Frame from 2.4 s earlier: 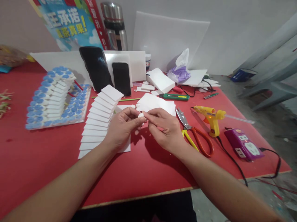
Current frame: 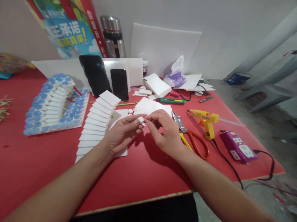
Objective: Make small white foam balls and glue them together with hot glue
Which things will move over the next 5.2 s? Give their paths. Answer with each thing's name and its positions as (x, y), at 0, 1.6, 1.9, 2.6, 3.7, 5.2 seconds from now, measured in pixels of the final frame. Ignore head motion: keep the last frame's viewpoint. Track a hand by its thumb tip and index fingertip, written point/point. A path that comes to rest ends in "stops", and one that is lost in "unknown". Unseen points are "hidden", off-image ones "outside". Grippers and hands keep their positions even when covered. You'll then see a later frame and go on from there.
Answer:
yellow hot glue gun: (206, 120) (206, 120) (206, 120) (220, 117) (166, 120) (165, 122)
left hand: (143, 121)/(145, 116) (146, 124)/(145, 120) (141, 120)/(140, 118) (141, 120)/(141, 116) (140, 116)/(139, 114) (140, 117)/(139, 114)

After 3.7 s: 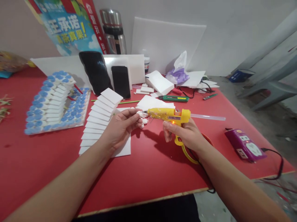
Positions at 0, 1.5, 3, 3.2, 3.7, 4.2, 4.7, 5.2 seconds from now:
yellow hot glue gun: (173, 117) (171, 119) (174, 116) (174, 116) (212, 115) (209, 117) stops
right hand: (162, 123)/(166, 135) (159, 124)/(169, 139) (163, 121)/(165, 132) (163, 121)/(164, 130) (199, 117)/(201, 122) (213, 138)/(217, 132) (155, 113)/(143, 108) (151, 120)/(141, 114)

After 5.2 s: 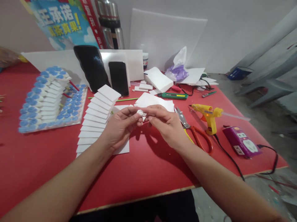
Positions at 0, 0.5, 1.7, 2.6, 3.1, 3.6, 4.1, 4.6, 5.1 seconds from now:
small white paper ball: (141, 113) (141, 115) (143, 119) (145, 119) (146, 119) (142, 115) (143, 115) stops
scissors with yellow and red handles: (189, 130) (189, 130) (189, 130) (189, 130) (189, 130) (189, 130) (189, 130) (189, 132) (188, 138)
left hand: (144, 115)/(142, 110) (144, 116)/(142, 112) (149, 119)/(147, 120) (148, 122)/(148, 115) (149, 122)/(150, 115) (146, 116)/(144, 113) (145, 118)/(143, 112) stops
right hand: (150, 118)/(139, 112) (152, 120)/(138, 115) (153, 123)/(142, 122) (147, 110)/(148, 122) (140, 122)/(148, 124) (141, 122)/(150, 121) (188, 137)/(189, 132) (192, 142)/(194, 135) (176, 149)/(184, 131)

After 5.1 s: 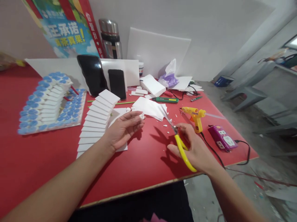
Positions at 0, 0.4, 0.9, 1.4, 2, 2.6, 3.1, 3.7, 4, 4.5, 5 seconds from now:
small white paper ball: (142, 116) (144, 120) (143, 120) hidden hidden (151, 126) (148, 124) (141, 120) (143, 123) (132, 111) (134, 126)
scissors with yellow and red handles: (178, 134) (162, 136) (161, 138) (163, 142) (164, 146) (169, 145) (182, 130) (179, 129) stops
left hand: (142, 119)/(141, 113) (146, 122)/(143, 117) (150, 124)/(146, 122) (152, 125)/(149, 124) (154, 129)/(151, 126) (153, 128)/(150, 125) (152, 126)/(149, 121) (146, 122)/(148, 118) (146, 123)/(149, 119) (135, 112)/(134, 109) (136, 126)/(134, 129)
right hand: (169, 145)/(175, 129) (153, 152)/(161, 130) (152, 147)/(160, 133) (156, 149)/(161, 138) (155, 154)/(161, 145) (161, 151)/(168, 141) (179, 132)/(185, 133) (141, 118)/(145, 120) (141, 124)/(145, 122) (147, 112)/(147, 116) (156, 111)/(153, 111)

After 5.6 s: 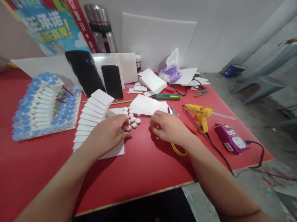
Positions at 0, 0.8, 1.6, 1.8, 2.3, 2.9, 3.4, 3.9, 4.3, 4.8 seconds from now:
white tissue sheet: (148, 105) (148, 104) (142, 121) (142, 120) (148, 132) (150, 133) (150, 135) (153, 138) (152, 137) (152, 132)
left hand: (130, 132)/(126, 130) (136, 128)/(131, 128) (132, 117)/(130, 103) (123, 111)/(130, 108) (136, 119)/(135, 117) (129, 119)/(134, 117) (136, 121)/(137, 115) (141, 123)/(142, 118) (140, 125)/(140, 122) (131, 122)/(135, 121)
right hand: (154, 128)/(152, 129) (149, 123)/(144, 118) (149, 117)/(149, 113) (149, 118)/(150, 114) (145, 122)/(143, 114) (152, 120)/(150, 120) (153, 123)/(146, 124) (141, 127)/(148, 127) (143, 128)/(147, 123) (155, 123)/(154, 122)

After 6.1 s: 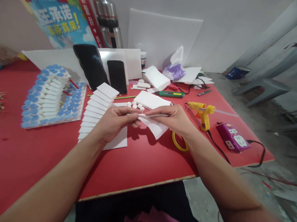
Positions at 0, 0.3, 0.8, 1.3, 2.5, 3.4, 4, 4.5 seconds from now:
white tissue sheet: (155, 123) (153, 115) (159, 138) (161, 134) (169, 140) (164, 136) (145, 121) (142, 121)
left hand: (141, 116)/(142, 113) (134, 110)/(133, 106) (142, 124)/(144, 125) (142, 121)/(144, 120) (143, 125)/(148, 127) (143, 124)/(144, 124) (146, 120)/(142, 123) (145, 122)/(142, 121)
right hand: (151, 118)/(146, 114) (169, 109)/(161, 103) (145, 114)/(141, 125) (141, 125)/(147, 127) (147, 125)/(152, 123) (144, 121)/(152, 125) (148, 124)/(151, 128) (147, 123)/(150, 128)

